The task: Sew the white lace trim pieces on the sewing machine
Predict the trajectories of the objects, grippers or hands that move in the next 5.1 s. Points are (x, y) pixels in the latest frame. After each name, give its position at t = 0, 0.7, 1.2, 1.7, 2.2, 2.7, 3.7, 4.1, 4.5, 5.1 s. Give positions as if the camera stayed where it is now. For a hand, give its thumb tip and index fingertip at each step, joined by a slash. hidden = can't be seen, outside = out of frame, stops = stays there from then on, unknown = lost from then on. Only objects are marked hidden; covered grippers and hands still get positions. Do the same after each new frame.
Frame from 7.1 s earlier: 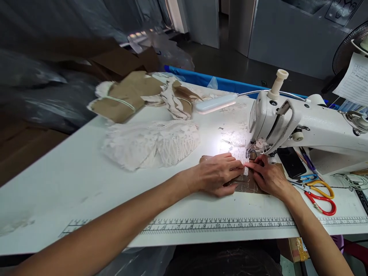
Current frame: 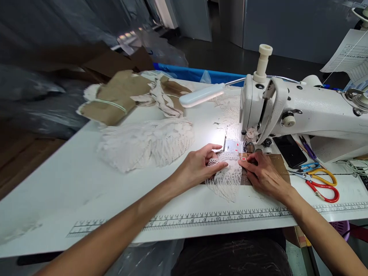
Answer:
white lace trim piece: (225, 174) (226, 174) (226, 174) (230, 177) (235, 169) (234, 166) (236, 164) (235, 159) (236, 157) (238, 155)
left hand: (228, 163)/(222, 150) (223, 160)/(222, 152) (222, 158)/(221, 152) (240, 169)/(238, 162) (239, 164)/(240, 156) (237, 161)/(241, 153) (239, 162)/(243, 153) (239, 162)/(242, 161) (237, 164)/(243, 157) (240, 159)/(242, 153)
right hand: (248, 170)/(237, 163) (250, 177)/(236, 174) (250, 177)/(236, 173) (249, 177)/(236, 172) (251, 172)/(240, 166) (250, 171)/(240, 163) (251, 169)/(241, 162) (250, 169)/(241, 163) (249, 168)/(241, 159) (248, 164)/(242, 154)

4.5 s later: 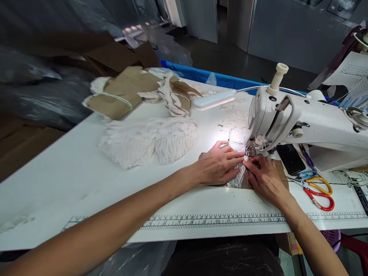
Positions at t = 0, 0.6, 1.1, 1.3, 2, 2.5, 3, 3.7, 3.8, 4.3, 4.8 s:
white lace trim piece: (237, 160) (240, 159) (240, 159) (240, 159) (239, 161) (241, 161) (241, 160) (241, 156) (240, 155) (236, 149) (234, 146)
left hand: (239, 167)/(245, 161) (242, 163)/(243, 157) (239, 168)/(238, 168) (239, 169)/(235, 171) (241, 163)/(240, 165) (242, 171)/(242, 173) (241, 171)/(240, 175) (239, 181)/(239, 179) (238, 180)/(237, 178) (237, 178)/(239, 171) (237, 177)/(243, 164)
right hand: (250, 172)/(242, 162) (249, 168)/(243, 158) (261, 170)/(253, 161) (262, 171)/(253, 164) (249, 175)/(242, 166) (252, 181)/(243, 178) (252, 169)/(243, 162) (254, 172)/(242, 166) (253, 172)/(242, 165) (251, 168)/(242, 158) (250, 170)/(243, 161)

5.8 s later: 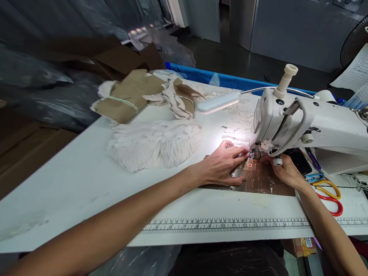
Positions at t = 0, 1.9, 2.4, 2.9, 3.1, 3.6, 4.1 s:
white lace trim piece: hidden hidden hidden (223, 181) (231, 193) (232, 183) (236, 179)
left hand: (245, 177)/(251, 157) (198, 145)/(192, 142) (190, 149)/(193, 157) (236, 214)/(233, 210) (236, 219)/(231, 212) (250, 206)/(245, 204) (226, 169)/(224, 165)

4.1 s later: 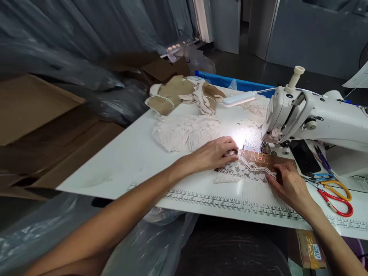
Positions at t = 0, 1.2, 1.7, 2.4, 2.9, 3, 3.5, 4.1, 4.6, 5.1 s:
white lace trim piece: (246, 169) (261, 165) (255, 167) (243, 169) (240, 175) stops
pile of white lace pieces: (186, 132) (186, 132) (186, 132) (186, 132) (186, 138) (187, 138) (187, 137) (194, 135) (180, 133) (188, 138)
left hand: (238, 157)/(237, 155) (248, 174)/(252, 166) (252, 165)/(252, 157) (234, 167)/(234, 160) (183, 120)/(187, 121) (184, 121)/(188, 123) (183, 120)/(187, 118) (190, 121)/(191, 124) (143, 103)/(152, 107) (189, 126)/(192, 118)
right hand: (269, 171)/(271, 168) (274, 159)/(276, 151) (261, 156)/(262, 154) (243, 161)/(240, 158) (199, 119)/(198, 112) (196, 121)/(195, 114) (198, 119)/(198, 122) (210, 144)/(203, 142) (198, 134)/(195, 124) (200, 138)/(196, 128)

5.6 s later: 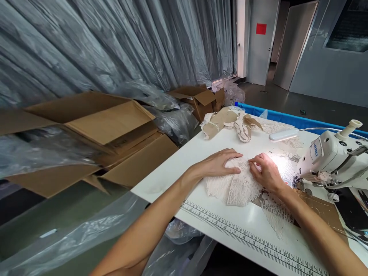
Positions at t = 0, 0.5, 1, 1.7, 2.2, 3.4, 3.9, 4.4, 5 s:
white lace trim piece: (276, 211) (276, 211) (276, 211) (276, 211) (276, 211) (276, 211) (286, 208) (285, 204) (284, 198)
pile of white lace pieces: (233, 182) (234, 182) (234, 181) (231, 183) (232, 183) (230, 156) (235, 160) stops
left hand: (240, 170)/(244, 157) (239, 171)/(242, 157) (238, 158)/(242, 156) (236, 163)/(240, 157) (240, 163)/(245, 156) (255, 167)/(257, 150) (279, 216)/(277, 214) (281, 201)/(281, 204) (283, 218)/(285, 218)
right hand: (251, 163)/(247, 162) (253, 164)/(253, 169) (258, 179)/(254, 182) (243, 167)/(243, 169) (244, 167)/(244, 170) unknown

